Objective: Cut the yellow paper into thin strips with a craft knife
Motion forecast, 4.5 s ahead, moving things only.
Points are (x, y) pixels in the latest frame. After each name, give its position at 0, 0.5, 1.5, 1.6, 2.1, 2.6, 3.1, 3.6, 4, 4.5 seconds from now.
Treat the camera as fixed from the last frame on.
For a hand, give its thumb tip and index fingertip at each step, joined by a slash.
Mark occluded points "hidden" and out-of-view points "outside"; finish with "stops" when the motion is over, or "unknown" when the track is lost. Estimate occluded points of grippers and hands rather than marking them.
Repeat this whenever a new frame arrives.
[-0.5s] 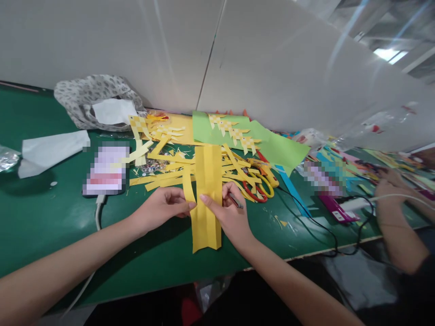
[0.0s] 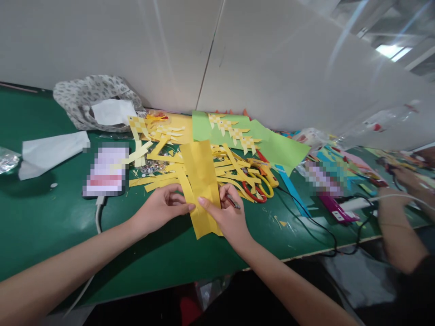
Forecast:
creased yellow paper sheet: (203, 188) (204, 183) (212, 156) (228, 148) (232, 145) (208, 160) (201, 179) (202, 196) (203, 198) (200, 202)
narrow yellow paper strip: (188, 193) (183, 183) (186, 182) (184, 180) (195, 144) hidden hidden hidden hidden hidden
slim pink craft knife: (232, 201) (228, 198) (239, 188) (250, 188) (252, 183) (223, 196) (264, 171) (227, 180) (230, 179) (214, 184)
left hand: (196, 206)/(192, 198) (195, 199)/(189, 192) (196, 200)/(181, 187) (193, 198)/(179, 185) (184, 150)/(187, 144) (187, 195)/(184, 199) (176, 191)/(173, 194) (175, 187)/(176, 189) (178, 194)/(176, 190) (169, 198)/(168, 198)
right hand: (201, 198)/(222, 201) (200, 191)/(220, 198) (213, 183)/(234, 193) (219, 178)/(241, 190) (225, 170)/(242, 179) (204, 184)/(221, 188) (272, 165)/(254, 163) (214, 174)/(214, 186) (211, 174)/(216, 183) (194, 184)/(206, 190)

